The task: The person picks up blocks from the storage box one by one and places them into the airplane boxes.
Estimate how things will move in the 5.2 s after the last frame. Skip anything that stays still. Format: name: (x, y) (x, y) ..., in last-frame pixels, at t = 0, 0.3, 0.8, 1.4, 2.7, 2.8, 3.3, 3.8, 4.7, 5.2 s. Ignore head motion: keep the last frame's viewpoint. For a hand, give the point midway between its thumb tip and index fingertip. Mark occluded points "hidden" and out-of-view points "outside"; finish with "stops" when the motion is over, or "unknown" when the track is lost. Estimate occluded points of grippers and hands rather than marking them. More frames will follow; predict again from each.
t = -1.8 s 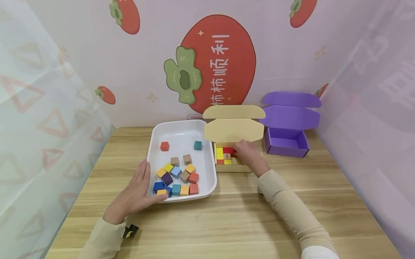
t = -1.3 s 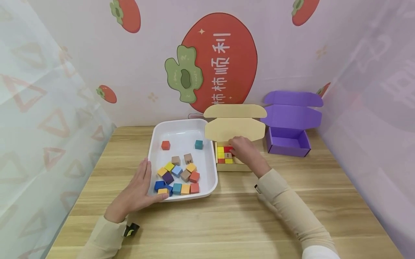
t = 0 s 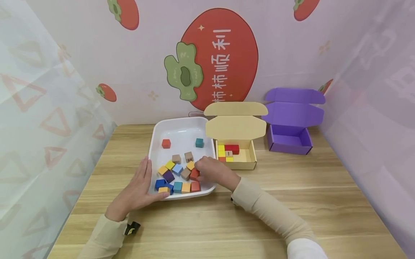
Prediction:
red-orange block: (195, 174) (196, 172) (211, 157) (236, 152) stops
red-orange block: (195, 186) (195, 186) (195, 186) (195, 186) (195, 186) (195, 186) (195, 186) (195, 186) (213, 162) (235, 155)
right hand: (195, 178) (196, 176) (213, 160) (240, 153) (236, 156) (232, 155) (200, 179) (196, 189) (215, 165) (239, 157)

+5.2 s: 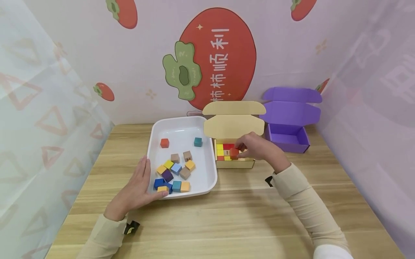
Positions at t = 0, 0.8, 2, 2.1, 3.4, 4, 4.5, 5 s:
light orange block: (190, 165) (190, 165) (190, 165) (190, 165) (190, 165) (190, 164) (199, 156) (225, 143)
right hand: (238, 156) (239, 158) (240, 160) (240, 160) (189, 168) (187, 167) (196, 159) (225, 147)

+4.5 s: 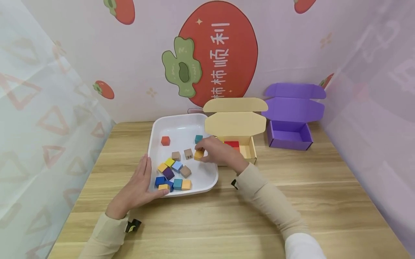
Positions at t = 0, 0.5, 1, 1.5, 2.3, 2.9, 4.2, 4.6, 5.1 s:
light orange block: (199, 155) (226, 141) (243, 143) (243, 145) (242, 147) hidden (242, 144) stops
brown wooden block: (185, 171) (185, 171) (185, 171) (185, 171) (185, 171) (185, 171) (185, 171) (185, 171) (197, 164)
right hand: (197, 157) (226, 145) (243, 145) (241, 148) (242, 146) (237, 145) (184, 174) (183, 173) (196, 166)

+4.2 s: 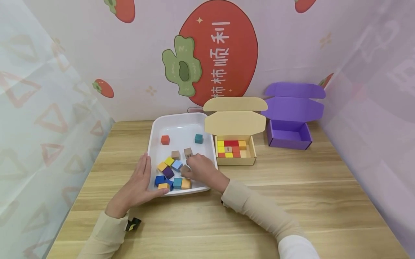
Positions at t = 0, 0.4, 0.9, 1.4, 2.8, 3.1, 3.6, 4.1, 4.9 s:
brown wooden block: (185, 170) (185, 170) (197, 163) (223, 150) (244, 150) stops
right hand: (184, 173) (183, 172) (196, 165) (222, 151) (247, 150) (241, 148) (206, 162) (184, 184) (187, 181)

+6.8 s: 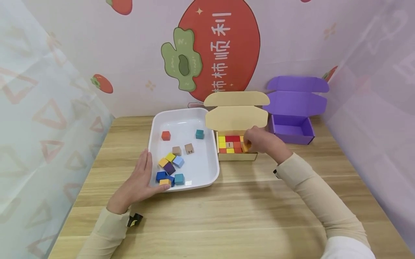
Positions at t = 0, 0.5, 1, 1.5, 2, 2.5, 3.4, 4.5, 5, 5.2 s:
light orange block: (246, 147) (246, 149) (246, 150) (237, 122) stops
yellow cardboard mailer box: (237, 130) (237, 130) (237, 130) (237, 130) (236, 130) (234, 121) (230, 108) (228, 104) stops
right hand: (250, 150) (250, 149) (249, 147) (250, 150) (248, 151) (246, 144) (241, 126) (299, 123) (315, 129) (316, 131)

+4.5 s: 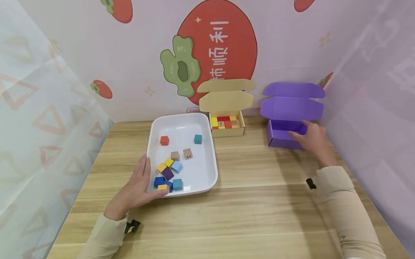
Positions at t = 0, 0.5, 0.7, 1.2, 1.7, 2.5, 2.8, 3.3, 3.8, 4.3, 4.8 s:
purple cardboard mailer box: (290, 119) (290, 119) (290, 120) (290, 120) (285, 127) (269, 143) (260, 144) (244, 145) (238, 147) stops
right hand: (296, 128) (312, 134) (313, 136) (312, 138) (312, 151) (294, 164) (284, 168) (271, 171) (259, 166) (220, 165) (180, 182)

